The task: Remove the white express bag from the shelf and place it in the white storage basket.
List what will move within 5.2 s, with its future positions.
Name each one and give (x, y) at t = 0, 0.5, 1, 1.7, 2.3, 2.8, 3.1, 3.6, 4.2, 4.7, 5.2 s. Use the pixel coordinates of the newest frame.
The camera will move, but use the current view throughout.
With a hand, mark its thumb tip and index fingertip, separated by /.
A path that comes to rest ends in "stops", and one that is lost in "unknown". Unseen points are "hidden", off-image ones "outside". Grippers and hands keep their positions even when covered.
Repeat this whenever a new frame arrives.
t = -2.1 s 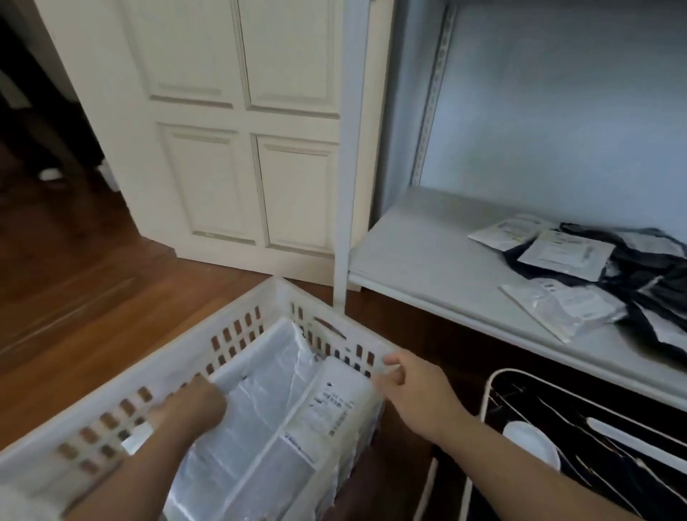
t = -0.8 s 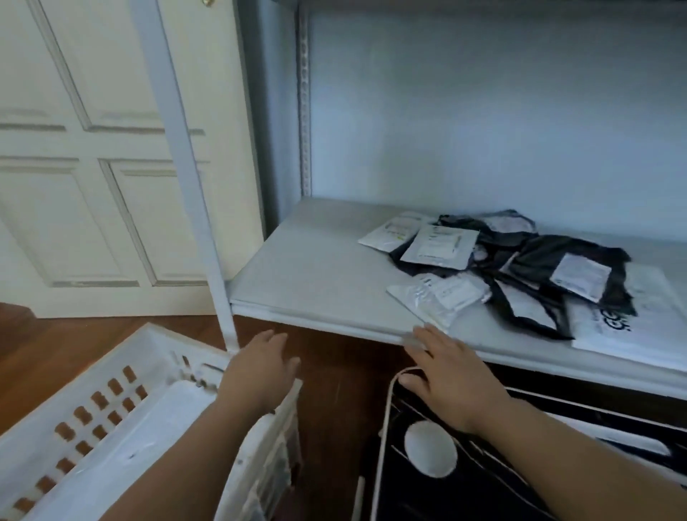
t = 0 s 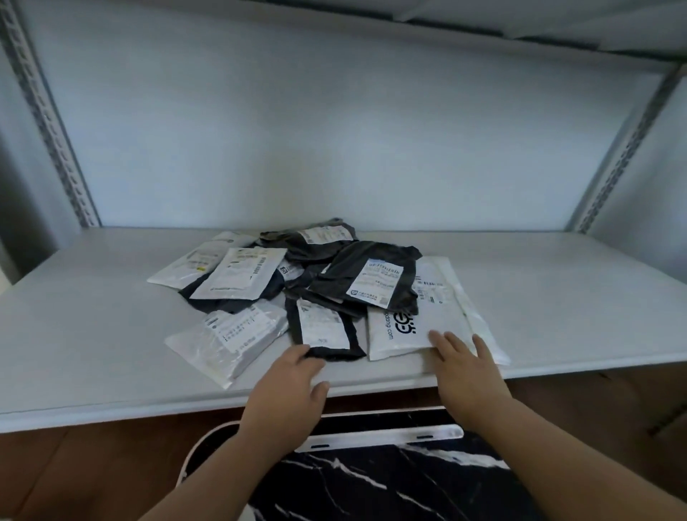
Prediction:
large white dangdang.com mailer: (429, 312) (486, 264) (399, 409) outside outside outside outside outside outside outside outside
left hand: (329, 370)/(327, 346) (363, 356)/(346, 326) outside/(223, 510) outside outside outside outside outside outside outside outside
right hand: (445, 370)/(426, 344) (587, 212)/(574, 186) (607, 436)/(651, 458) outside outside outside outside outside outside outside outside

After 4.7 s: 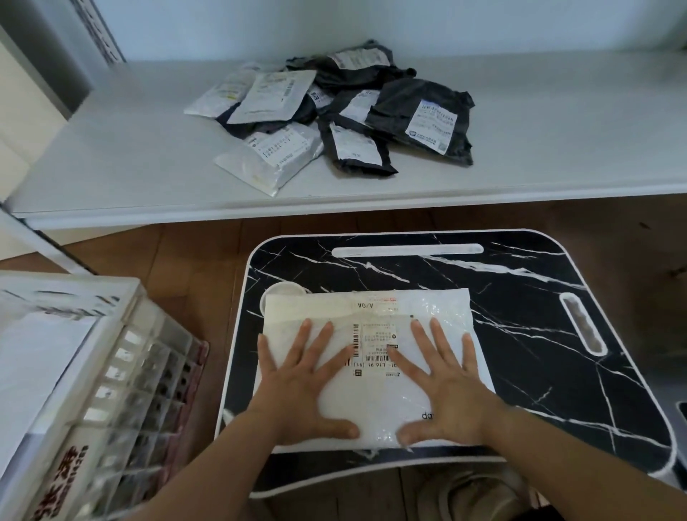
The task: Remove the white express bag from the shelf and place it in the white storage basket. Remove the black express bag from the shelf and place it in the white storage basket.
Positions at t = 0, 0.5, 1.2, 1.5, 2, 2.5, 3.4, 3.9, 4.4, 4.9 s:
large white dangdang.com mailer: (370, 368) (369, 378) (304, 400) outside outside outside outside outside hidden hidden
left hand: (359, 432)/(353, 343) (333, 402)/(290, 343) (210, 353)/(217, 340) outside outside outside (63, 456)/(28, 436) (13, 414)/outside (243, 211)/(234, 178) (361, 179)/(355, 160)
right hand: (396, 439)/(391, 347) (429, 398)/(460, 346) (429, 365)/(430, 341) (290, 263)/(305, 254) outside outside outside/(25, 401) (32, 397)/(64, 359) (343, 242)/(368, 223) (429, 180)/(422, 159)

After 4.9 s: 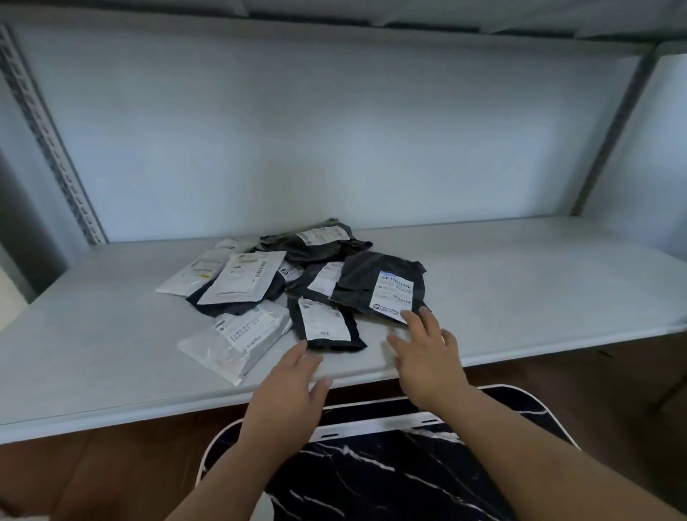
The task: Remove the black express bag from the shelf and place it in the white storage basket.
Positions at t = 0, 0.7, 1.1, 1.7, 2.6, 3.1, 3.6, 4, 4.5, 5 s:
black express bag with blue-marked label: (381, 286) (394, 371) outside outside outside outside outside stops
left hand: (329, 369)/(323, 344) (359, 398)/(344, 388) outside outside outside outside outside/(324, 505) outside/(326, 514) outside outside
right hand: (396, 356)/(386, 334) (399, 503)/(393, 455) outside/(475, 503) outside outside outside outside/(345, 513) outside/(343, 520) outside outside

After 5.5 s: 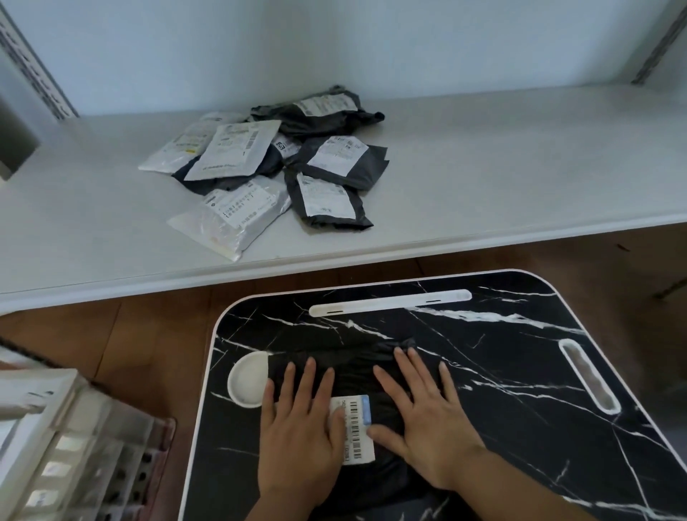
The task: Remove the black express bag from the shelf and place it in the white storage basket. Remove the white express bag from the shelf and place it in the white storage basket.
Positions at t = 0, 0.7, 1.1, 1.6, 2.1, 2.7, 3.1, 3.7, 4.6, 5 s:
black express bag with blue-marked label: (352, 421) (346, 442) (7, 451) outside outside outside stops
small glossy white express bag: (232, 214) (232, 214) (232, 214) (232, 214) (232, 214) (232, 214) (232, 214) (225, 205) (373, 448) (366, 444)
left hand: (337, 410)/(327, 380) (290, 438)/(283, 413) outside outside (67, 514)/(67, 457) outside (196, 279)/(188, 272) (225, 243)/(228, 251) (334, 432)/(321, 436) (358, 422)/(339, 396)
right hand: (366, 425)/(381, 383) (399, 429)/(409, 423) (64, 383)/(109, 361) outside outside (106, 439)/(129, 373) (328, 317)/(359, 281) (377, 330)/(382, 300) (420, 411)/(418, 407) (376, 414)/(383, 385)

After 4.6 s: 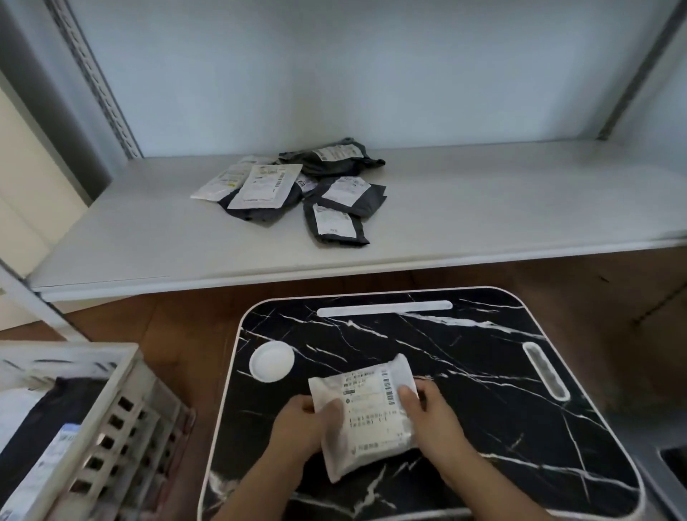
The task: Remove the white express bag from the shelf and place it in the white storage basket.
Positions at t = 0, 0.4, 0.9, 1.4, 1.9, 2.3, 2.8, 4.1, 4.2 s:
small glossy white express bag: (365, 415) (360, 413) (362, 411) (362, 413) (361, 418) (363, 415) (364, 417) (17, 367) outside
left hand: (335, 399)/(325, 405) (354, 391)/(340, 378) (360, 399)/(345, 376) (359, 399)/(345, 377) (358, 409)/(352, 383) (362, 410)/(354, 384) (364, 409)/(355, 383) outside outside
right hand: (401, 384)/(401, 385) (368, 386)/(375, 371) (366, 398)/(373, 369) (367, 397)/(373, 373) (367, 405)/(364, 380) (366, 404)/(363, 385) (366, 411)/(366, 373) (10, 382)/(18, 382) outside/(12, 399)

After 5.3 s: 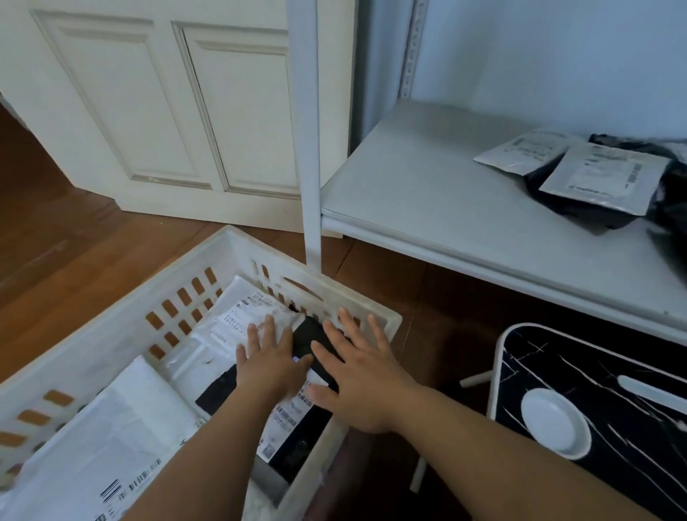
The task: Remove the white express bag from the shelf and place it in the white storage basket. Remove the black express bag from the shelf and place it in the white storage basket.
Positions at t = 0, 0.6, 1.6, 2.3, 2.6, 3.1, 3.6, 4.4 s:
small flat white express bag: (604, 176) (604, 176) (614, 194) outside outside outside outside outside
dark gray express bag with white label: (590, 212) (590, 212) (556, 204) outside outside outside stops
left hand: (310, 351)/(286, 319) (559, 310)/(518, 267) (652, 240)/(631, 237) outside outside outside/(641, 475) outside/(600, 472) outside/(602, 474)
right hand: (307, 383)/(309, 333) (635, 378)/(638, 330) outside outside outside outside outside/(645, 492) outside/(622, 498)

